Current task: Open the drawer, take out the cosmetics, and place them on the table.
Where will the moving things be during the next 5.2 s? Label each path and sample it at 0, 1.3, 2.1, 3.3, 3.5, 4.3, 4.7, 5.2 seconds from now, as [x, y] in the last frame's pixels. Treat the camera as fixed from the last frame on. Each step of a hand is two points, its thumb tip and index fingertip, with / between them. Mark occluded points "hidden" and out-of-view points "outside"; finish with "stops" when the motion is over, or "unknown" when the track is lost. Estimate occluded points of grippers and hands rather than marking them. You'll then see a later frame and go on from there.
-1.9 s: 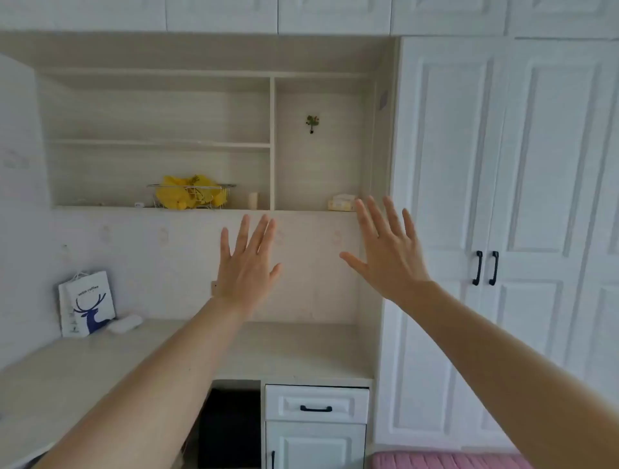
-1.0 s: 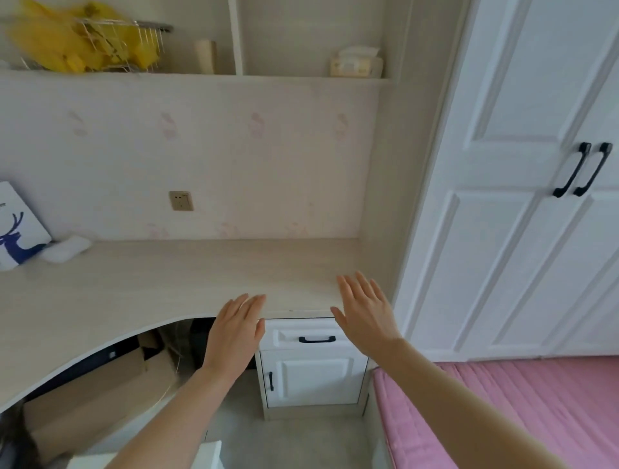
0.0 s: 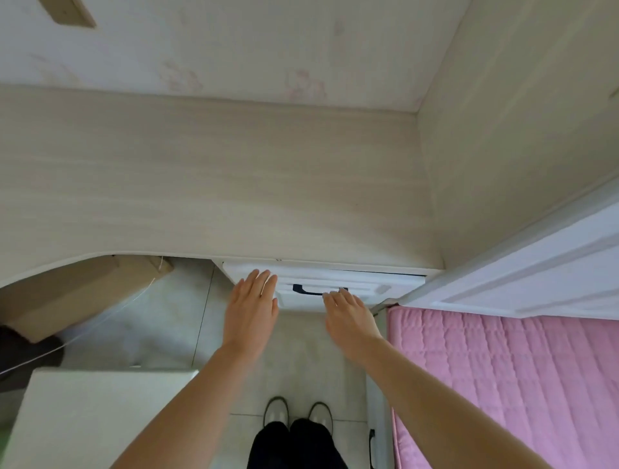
white drawer with black handle: [319, 283] [320, 292] [322, 306] [321, 340] stops
round silver compact with ring: hidden hidden [261, 332] [261, 332] [261, 332] [269, 320] [268, 322] [271, 327]
left hand: [270, 305]/[270, 282] [269, 309]/[273, 294] [273, 338]/[280, 313] [280, 414]/[272, 399] [275, 389]/[270, 392] [273, 343]/[260, 311] [267, 358]/[263, 318] [270, 336]/[276, 316]
right hand: [338, 333]/[332, 309] [329, 327]/[319, 304] [361, 362]/[335, 325] [339, 417]/[330, 392] [336, 394]/[332, 374] [312, 306]/[333, 292] [308, 309]/[330, 294] [321, 312]/[323, 297]

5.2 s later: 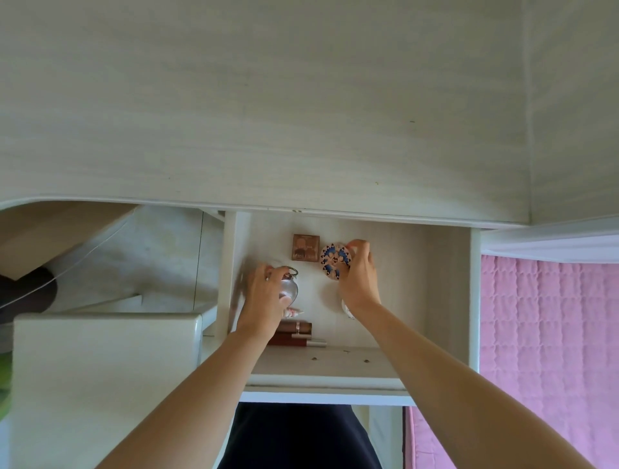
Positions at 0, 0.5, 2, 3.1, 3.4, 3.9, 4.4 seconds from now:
round silver compact with ring: [284, 288] [270, 292] [168, 48] [181, 54] [185, 48] stops
round pink and blue ornate compact: [337, 260] [332, 283] [239, 59] [243, 61] [245, 54] stops
left hand: [283, 295]/[289, 271] [279, 283]/[268, 257] [175, 43]/[163, 15] [195, 86]/[187, 48] [200, 79]/[191, 43] [199, 99]/[197, 65] [261, 221]/[274, 200]
right hand: [347, 267]/[348, 248] [343, 285]/[344, 257] [255, 47]/[253, 21] [226, 80]/[243, 39] [232, 69]/[242, 28] [252, 94]/[263, 45] [306, 235]/[311, 201]

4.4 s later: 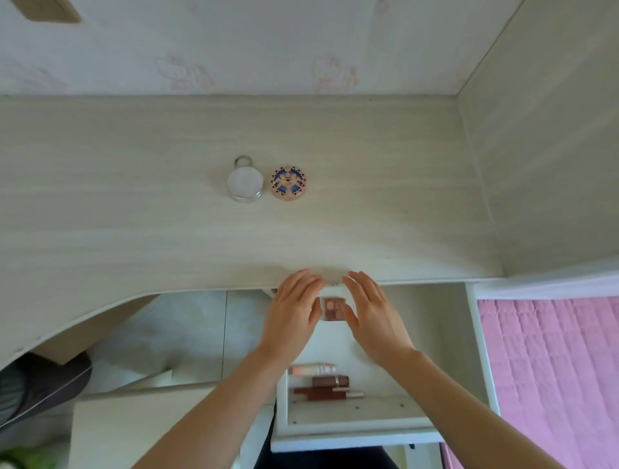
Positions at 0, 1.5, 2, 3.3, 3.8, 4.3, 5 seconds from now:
square brown eyeshadow palette: [334, 308] [336, 311] [340, 329] [256, 227] [249, 221] stops
round white floral jar: hidden [384, 359] [383, 357] [292, 220] [289, 214] stops
left hand: [315, 297]/[321, 281] [340, 321]/[335, 300] [343, 332]/[338, 316] [255, 224]/[241, 209] [247, 217]/[235, 208] [245, 215]/[230, 205] [304, 323]/[302, 302]
right hand: [346, 304]/[346, 278] [378, 362]/[389, 343] [372, 361]/[387, 341] [282, 219]/[295, 200] [284, 212]/[295, 200] [286, 207]/[300, 194] [340, 325]/[335, 301]

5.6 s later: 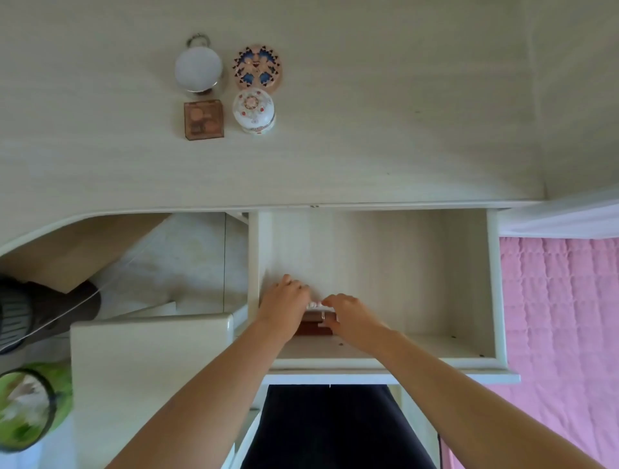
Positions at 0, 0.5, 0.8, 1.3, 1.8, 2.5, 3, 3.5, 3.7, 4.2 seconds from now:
pink tube with bunny cap: [311, 307] [309, 309] [311, 303] [313, 294] [319, 319] [312, 303] [295, 270] [312, 224] [310, 174] [313, 105]
brown lipstick with gold band: [315, 317] [317, 317] [316, 317] [352, 310] [339, 319] [337, 328] [377, 299] [392, 241] [390, 185] [358, 104]
slim brown lettered cosmetic pen: [309, 325] [309, 325] [309, 325] [309, 325] [318, 326] [313, 307] [307, 280] [335, 236] [330, 186] [323, 117]
slim red lip gloss with silver cap: [317, 332] [317, 332] [317, 332] [317, 332] [317, 332] [327, 335] [359, 299] [380, 225] [378, 171] [347, 98]
left hand: [297, 298]/[304, 292] [291, 305]/[302, 295] [289, 305]/[301, 289] [303, 305]/[306, 298] [308, 322]/[310, 319] [309, 307]/[308, 307] [310, 273]/[312, 272] [339, 223]/[340, 223] [333, 181]/[335, 174] [329, 106]/[322, 101]
right hand: [326, 316]/[322, 301] [323, 319]/[323, 304] [330, 321]/[321, 305] [349, 317]/[349, 313] [343, 325]/[337, 320] [346, 331]/[342, 329] [370, 314]/[363, 303] [379, 243]/[377, 234] [377, 191]/[378, 185] [353, 109]/[354, 107]

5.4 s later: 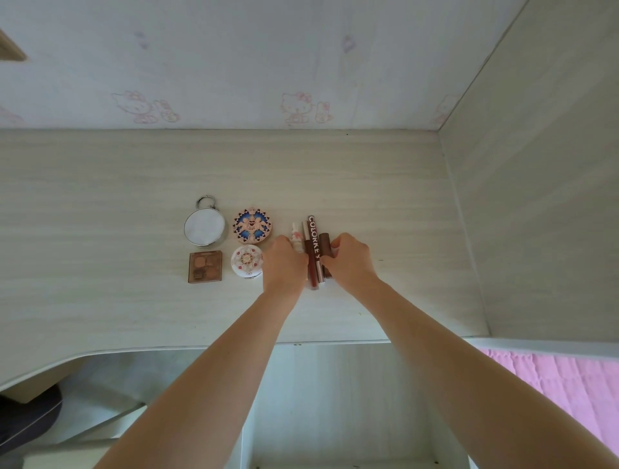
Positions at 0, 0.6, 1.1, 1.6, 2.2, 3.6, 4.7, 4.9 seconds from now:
white drawer with black handle: [348, 416] [348, 416] [348, 416] [344, 405] [350, 396] [348, 362] [344, 347] [343, 344]
left hand: [297, 240]/[294, 248] [298, 343]/[299, 313] outside/[342, 455] outside outside [324, 391]/[328, 379] [275, 344]/[291, 345] [275, 344]/[290, 344]
right hand: [327, 256]/[332, 249] [350, 341]/[349, 311] outside/[382, 440] outside outside/[382, 449] [401, 387]/[387, 369] [409, 352]/[410, 341] [412, 352]/[412, 340]

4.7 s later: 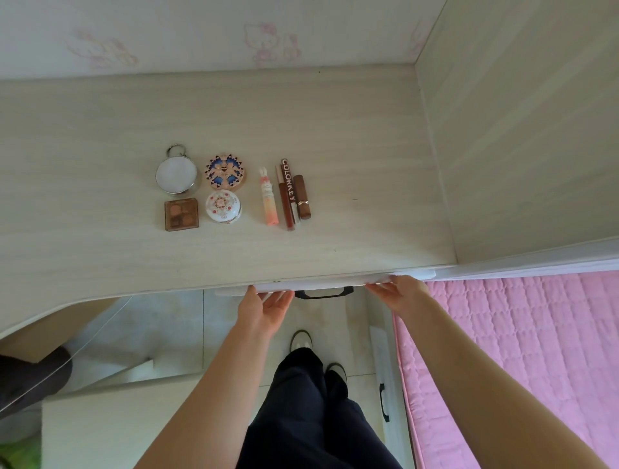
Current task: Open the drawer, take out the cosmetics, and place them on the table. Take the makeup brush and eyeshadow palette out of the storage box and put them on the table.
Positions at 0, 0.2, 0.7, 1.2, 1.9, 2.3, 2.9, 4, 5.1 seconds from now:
white drawer with black handle: [324, 284] [322, 281] [323, 279] [341, 290] [341, 290] [341, 290] hidden hidden hidden
left hand: [257, 284]/[273, 285] [257, 284]/[273, 284] [253, 282]/[273, 281] [334, 304]/[341, 306] [421, 462]/[439, 448] outside outside outside outside
right hand: [384, 284]/[385, 275] [386, 284]/[387, 274] [393, 282]/[391, 272] [415, 330]/[414, 315] outside outside outside outside outside

